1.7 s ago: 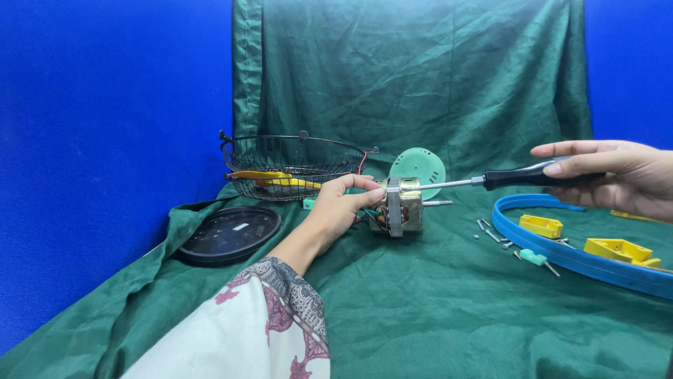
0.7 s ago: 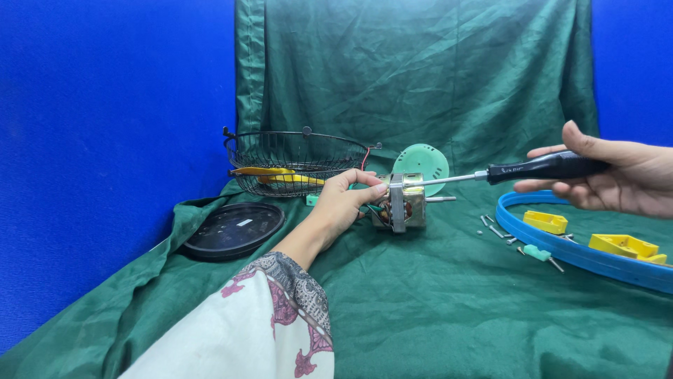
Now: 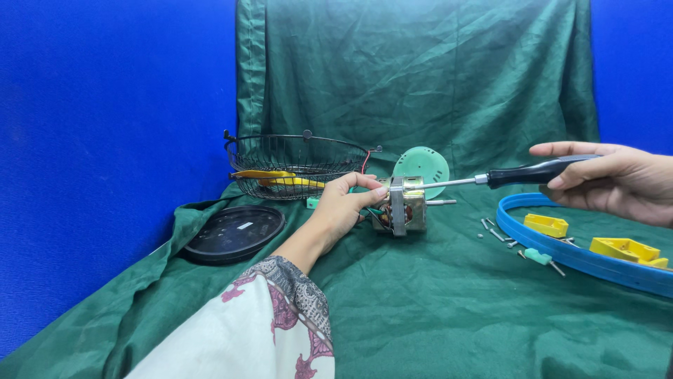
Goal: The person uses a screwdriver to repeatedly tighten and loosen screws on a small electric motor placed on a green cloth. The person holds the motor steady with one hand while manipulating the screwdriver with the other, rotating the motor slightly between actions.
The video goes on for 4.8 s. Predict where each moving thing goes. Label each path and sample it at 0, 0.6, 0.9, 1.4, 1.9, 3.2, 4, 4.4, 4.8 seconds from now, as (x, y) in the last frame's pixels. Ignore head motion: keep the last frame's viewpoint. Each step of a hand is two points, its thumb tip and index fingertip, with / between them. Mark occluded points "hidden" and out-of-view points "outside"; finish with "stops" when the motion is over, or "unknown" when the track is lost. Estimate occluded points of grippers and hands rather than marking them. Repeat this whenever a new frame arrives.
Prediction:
black-handled screwdriver: (506, 177) (506, 178) (506, 178) (506, 183) (505, 180) (504, 184) (503, 187) stops
right hand: (556, 175)/(532, 156) (554, 168)/(529, 159) (560, 139)/(525, 168) (558, 184)/(536, 165) (547, 163)/(529, 162) (556, 154)/(530, 174) (552, 163)/(532, 179) (548, 191)/(533, 173) (562, 174)/(540, 183)

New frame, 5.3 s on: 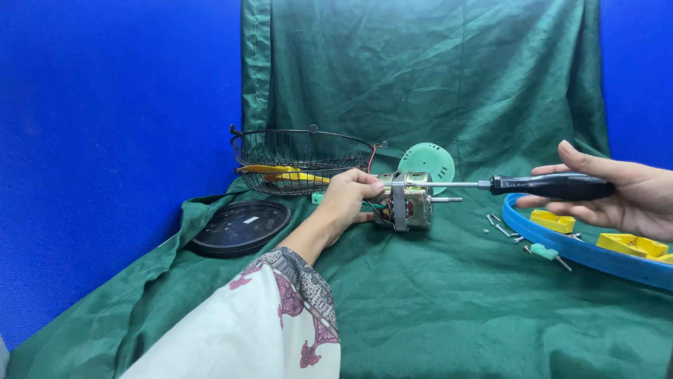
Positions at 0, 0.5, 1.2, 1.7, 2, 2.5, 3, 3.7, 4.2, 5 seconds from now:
black-handled screwdriver: (509, 184) (510, 181) (527, 187) (544, 172) (543, 172) (543, 173) (556, 179) (457, 156) (503, 143) (536, 173)
small metal electric motor: (403, 201) (403, 203) (409, 203) (413, 206) (412, 206) (411, 207) (413, 204) (411, 205) (415, 205) (417, 214)
long silver screw: (403, 183) (403, 185) (414, 187) hidden hidden hidden hidden (420, 186) (447, 166) (501, 185)
left hand: (381, 182)/(380, 183) (383, 180)/(384, 184) (398, 181)/(398, 182) (428, 188)/(425, 185) (433, 197)/(426, 197) (424, 183)/(428, 190) (414, 176)/(415, 166) (412, 171)/(412, 166) (438, 168)/(431, 164) (477, 193)/(459, 130)
right hand: (577, 152)/(547, 177) (560, 178)/(556, 160) (589, 164)/(570, 178) (613, 155)/(586, 179) (611, 157)/(588, 177) (605, 158)/(580, 179) (514, 172)/(527, 179) (426, 191)/(439, 184) (465, 169)/(478, 164) (507, 196)/(518, 203)

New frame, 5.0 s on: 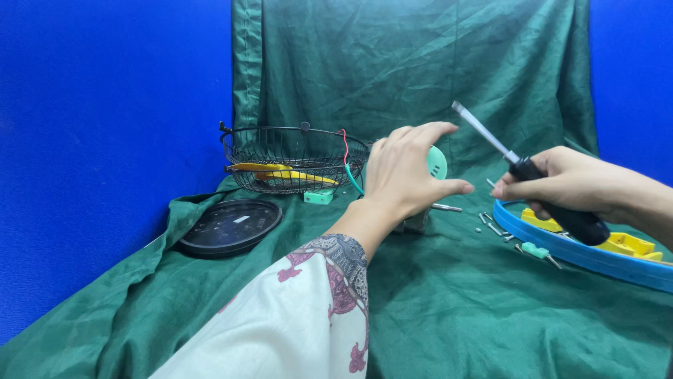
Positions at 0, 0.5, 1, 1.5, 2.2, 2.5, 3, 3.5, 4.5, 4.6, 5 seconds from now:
black-handled screwdriver: (526, 172) (527, 199) (521, 174) (510, 197) (506, 212) (507, 204) (515, 194) (516, 194) (518, 211) stops
small metal electric motor: (410, 212) (411, 205) (423, 184) (421, 192) (414, 203) (405, 174) (414, 171) (423, 190) (412, 204) stops
left hand: (469, 191)/(452, 128) (441, 198)/(389, 176) (444, 211)/(402, 154) (435, 234)/(387, 171) (435, 218)/(408, 211) (427, 196)/(384, 160) (434, 201)/(391, 156) (446, 219)/(394, 172) (437, 209)/(402, 175) stops
right hand: (497, 194)/(508, 201) (507, 222)/(520, 222) (489, 187)/(496, 195) (478, 218)/(494, 224) (473, 231)/(489, 233) (474, 212)/(483, 218) (481, 203)/(492, 216) (483, 203)/(488, 213) (489, 210)/(517, 233) stops

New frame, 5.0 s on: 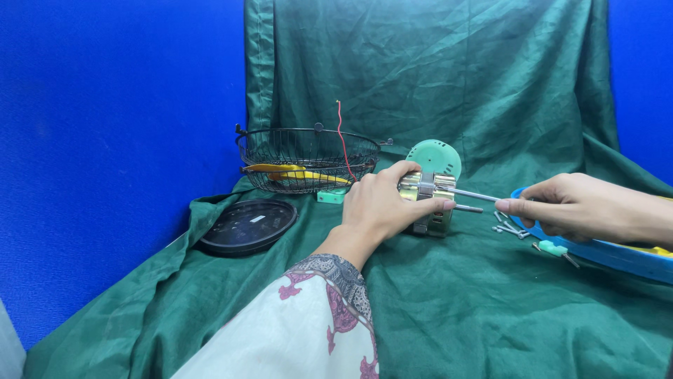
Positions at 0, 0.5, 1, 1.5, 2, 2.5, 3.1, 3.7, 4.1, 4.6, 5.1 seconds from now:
black-handled screwdriver: (534, 206) (538, 202) (539, 205) (542, 201) (531, 187) (532, 196) (537, 193) (538, 190) (539, 182) (539, 176) (539, 182)
left hand: (451, 208)/(415, 173) (451, 208)/(417, 169) (452, 208)/(418, 168) (452, 207)/(418, 166) (453, 210)/(421, 169) (456, 190)/(454, 181) (452, 185)/(445, 185) (428, 174)/(421, 170) (412, 184)/(411, 178) (407, 186)/(412, 178) (406, 185)/(411, 176)
right hand: (502, 208)/(537, 231) (509, 194)/(527, 218) (519, 200)/(513, 210) (515, 210)/(514, 202) (518, 208)/(507, 181) (514, 224)/(516, 192) (535, 224)/(516, 198) (582, 212)/(557, 185) (584, 139)/(560, 164) (592, 151)/(576, 169) (594, 141)/(548, 166)

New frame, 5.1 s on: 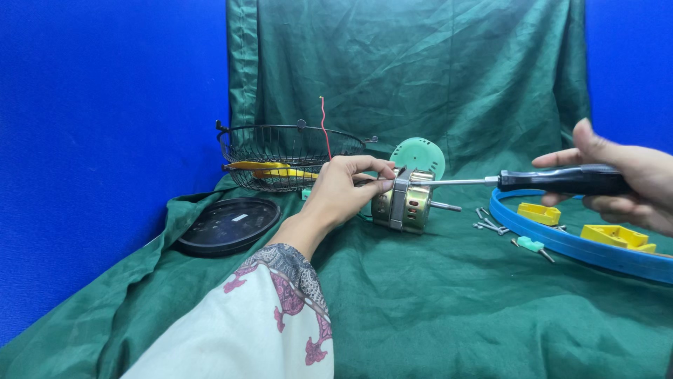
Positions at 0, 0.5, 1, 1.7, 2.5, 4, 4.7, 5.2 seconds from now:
right hand: (568, 140)/(525, 165) (563, 144)/(540, 149) (577, 161)/(556, 173) (569, 153)/(554, 174) (577, 154)/(553, 165) (567, 178)/(550, 165) (571, 174)/(570, 158) (578, 171)/(579, 166)

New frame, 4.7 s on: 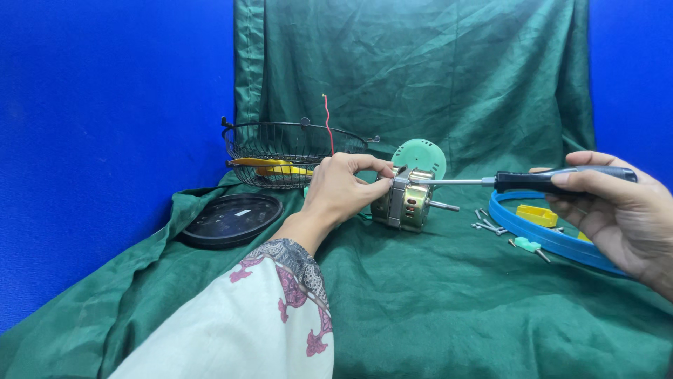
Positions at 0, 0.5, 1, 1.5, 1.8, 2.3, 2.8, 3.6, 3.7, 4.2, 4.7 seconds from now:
black-handled screwdriver: (515, 181) (511, 184) (508, 185) (506, 180) (506, 180) (509, 189) (510, 198) (511, 190) (510, 193) (507, 187) (509, 183)
right hand: (574, 176)/(574, 161) (581, 173)/(583, 169) (571, 165)/(564, 174) (581, 167)/(574, 162) (567, 172)/(567, 157) (571, 175)/(557, 173) (572, 181)/(546, 193) (566, 198)/(549, 178) (578, 158)/(547, 190) (577, 169)/(550, 183) (565, 177)/(545, 170)

